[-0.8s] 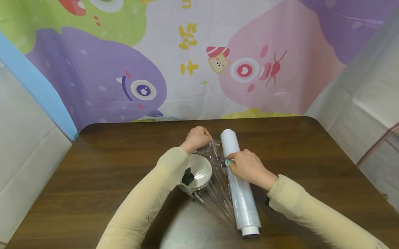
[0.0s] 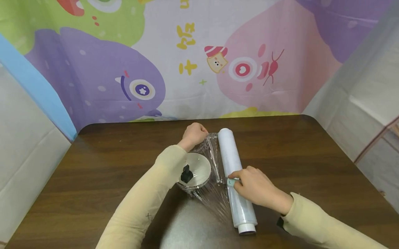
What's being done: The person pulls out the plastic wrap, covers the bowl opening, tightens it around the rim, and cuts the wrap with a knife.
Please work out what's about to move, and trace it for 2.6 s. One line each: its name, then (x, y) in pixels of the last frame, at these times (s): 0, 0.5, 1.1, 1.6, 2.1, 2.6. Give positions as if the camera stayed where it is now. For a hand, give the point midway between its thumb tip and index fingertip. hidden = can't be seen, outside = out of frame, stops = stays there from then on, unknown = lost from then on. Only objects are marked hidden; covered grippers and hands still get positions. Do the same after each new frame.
folding knife with mint-green handle: (231, 183) (236, 205) (243, 224) (244, 242) (253, 212) (276, 173)
left hand: (204, 135) (203, 134) (203, 134) (202, 135) (201, 135) (195, 138)
right hand: (229, 177) (235, 198) (242, 219) (245, 232) (253, 206) (273, 169)

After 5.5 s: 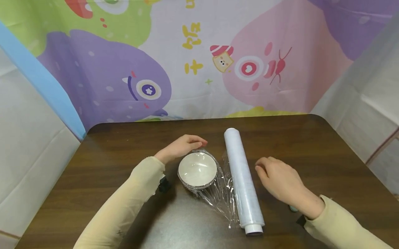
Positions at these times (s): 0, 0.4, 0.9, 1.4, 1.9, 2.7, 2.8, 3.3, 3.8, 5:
clear sheet of plastic wrap: (209, 182) (208, 181) (206, 180) (205, 181) (201, 178) (199, 174) (199, 172) (197, 170) (195, 169) (193, 168)
left hand: (202, 143) (205, 148) (203, 150) (200, 150) (196, 149) (188, 151) (187, 152) (182, 155) (180, 158) (173, 162)
right hand: (252, 165) (222, 165) (218, 171) (215, 178) (211, 185) (204, 179) (204, 176) (206, 168) (204, 159) (202, 154)

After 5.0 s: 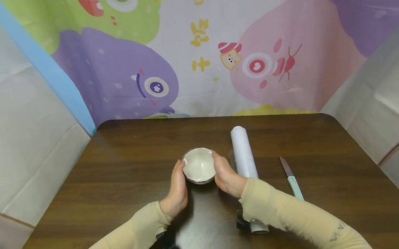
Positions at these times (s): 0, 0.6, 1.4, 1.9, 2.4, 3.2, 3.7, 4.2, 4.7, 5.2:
folding knife with mint-green handle: (292, 180) (292, 180) (292, 180) (296, 180) (294, 159) (250, 149) (236, 149) (233, 147) (231, 143) (230, 140)
left hand: (180, 159) (191, 144) (219, 150) (226, 152) (226, 152) (225, 139) (221, 145) (217, 143) (213, 140) (212, 141)
right hand: (209, 152) (226, 142) (284, 167) (288, 176) (282, 155) (245, 152) (232, 150) (229, 150) (228, 144) (227, 139)

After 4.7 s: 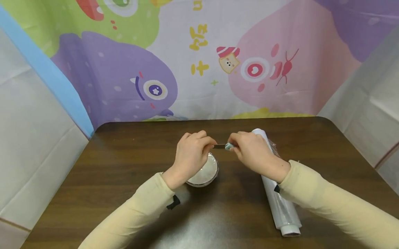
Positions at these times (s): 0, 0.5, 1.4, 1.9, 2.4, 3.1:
folding knife with mint-green handle: (228, 147) (228, 143) (223, 146) (241, 148) (284, 142) (303, 174)
left hand: (211, 143) (210, 144) (215, 147) (221, 154) (205, 152) (199, 152)
right hand: (226, 146) (225, 141) (223, 140) (234, 134) (276, 138) (289, 164)

